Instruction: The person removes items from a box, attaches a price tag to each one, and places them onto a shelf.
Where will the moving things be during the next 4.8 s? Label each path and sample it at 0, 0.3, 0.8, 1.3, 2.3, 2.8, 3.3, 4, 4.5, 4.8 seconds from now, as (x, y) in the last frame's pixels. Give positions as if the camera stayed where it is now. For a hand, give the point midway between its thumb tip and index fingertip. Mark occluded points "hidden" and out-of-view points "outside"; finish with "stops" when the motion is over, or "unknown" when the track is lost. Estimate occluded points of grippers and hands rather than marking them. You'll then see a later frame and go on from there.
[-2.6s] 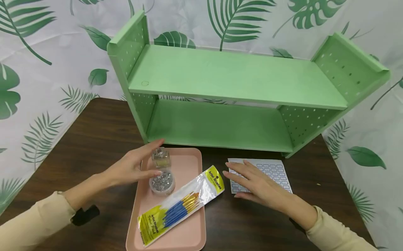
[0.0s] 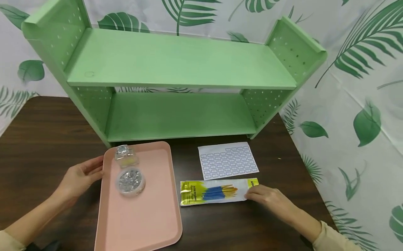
yellow and clear pack of paintbrushes: (219, 192) (226, 192) stops
left hand: (108, 164) (108, 164) (108, 165) (107, 165) (107, 166) (104, 150) (192, 157) (201, 154) (204, 153) (198, 147)
right hand: (251, 199) (258, 196) (254, 196) (259, 156) (251, 150) (251, 149) (251, 150) (252, 149) (254, 146) (255, 143)

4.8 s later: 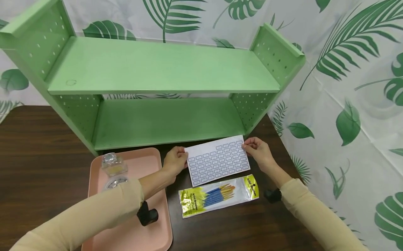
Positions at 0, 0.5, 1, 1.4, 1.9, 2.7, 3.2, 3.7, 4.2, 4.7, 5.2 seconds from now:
white sheet of blue-bordered labels: (217, 160) (210, 164) (201, 170) (201, 171) (200, 173) (199, 174) (201, 175) (199, 175) (200, 175) (200, 177) (201, 179)
small blue-bordered price sticker: (219, 148) (210, 150) (209, 152) (208, 154) (208, 155) (208, 156) (208, 157) (208, 158) (208, 159) (207, 159) (203, 161)
left hand: (189, 152) (193, 143) (205, 154) (206, 155) (206, 156) (205, 158) stops
right hand: (245, 145) (238, 146) (231, 150) (229, 151) (229, 152) (227, 154) stops

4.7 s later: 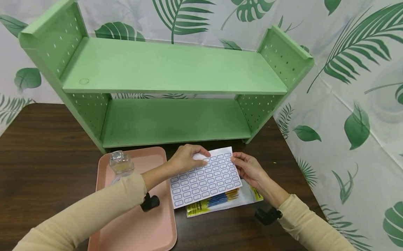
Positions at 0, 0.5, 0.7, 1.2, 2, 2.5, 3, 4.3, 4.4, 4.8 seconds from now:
white sheet of blue-bordered labels: (205, 177) (206, 179) (206, 179) (208, 181) (207, 183) (207, 184) (208, 185) (209, 175) stops
small blue-bordered price sticker: (212, 159) (208, 161) (207, 162) (208, 164) (209, 166) (209, 166) (210, 167) (208, 161) stops

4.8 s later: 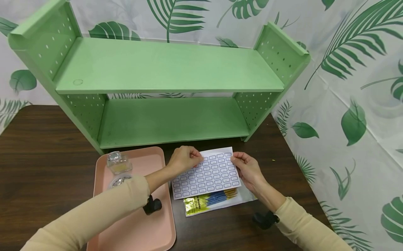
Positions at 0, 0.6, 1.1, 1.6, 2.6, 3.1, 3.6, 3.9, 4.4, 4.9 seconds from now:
white sheet of blue-bordered labels: (206, 173) (209, 167) (217, 160) stops
small blue-bordered price sticker: (206, 160) (204, 157) (200, 161) (201, 163) (214, 185) (213, 191) (213, 191) (213, 191) (212, 194) (212, 194)
left hand: (204, 159) (202, 156) (199, 160) (199, 164) (212, 188) (211, 195) stops
right hand: (233, 157) (236, 153) (241, 148) (239, 148) (219, 187) (218, 194) stops

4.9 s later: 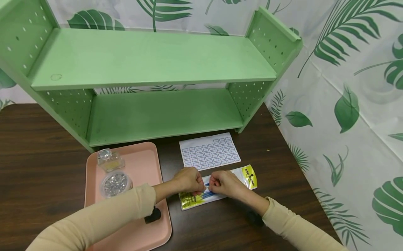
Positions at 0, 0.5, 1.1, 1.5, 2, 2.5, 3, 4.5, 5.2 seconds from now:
yellow and clear pack of paintbrushes: (217, 189) (217, 189) (217, 189) (217, 189) (217, 189) (217, 189) (218, 189) (201, 110) (174, 56)
small blue-bordered price sticker: (207, 188) (207, 189) (208, 189) (208, 188) (208, 190) (208, 190) (208, 192) (179, 115) (159, 60)
left hand: (204, 191) (205, 191) (204, 186) (205, 185) (205, 187) (205, 188) (207, 190) (177, 113) (158, 53)
right hand: (213, 188) (213, 188) (213, 188) (215, 188) (216, 188) (235, 147) (270, 97) stops

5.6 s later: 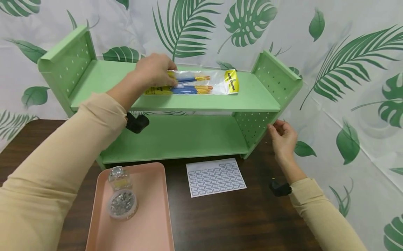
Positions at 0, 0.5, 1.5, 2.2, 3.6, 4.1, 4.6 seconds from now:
left hand: (180, 76) (179, 75) (178, 78) (177, 70) (94, 175) (97, 181) (99, 183)

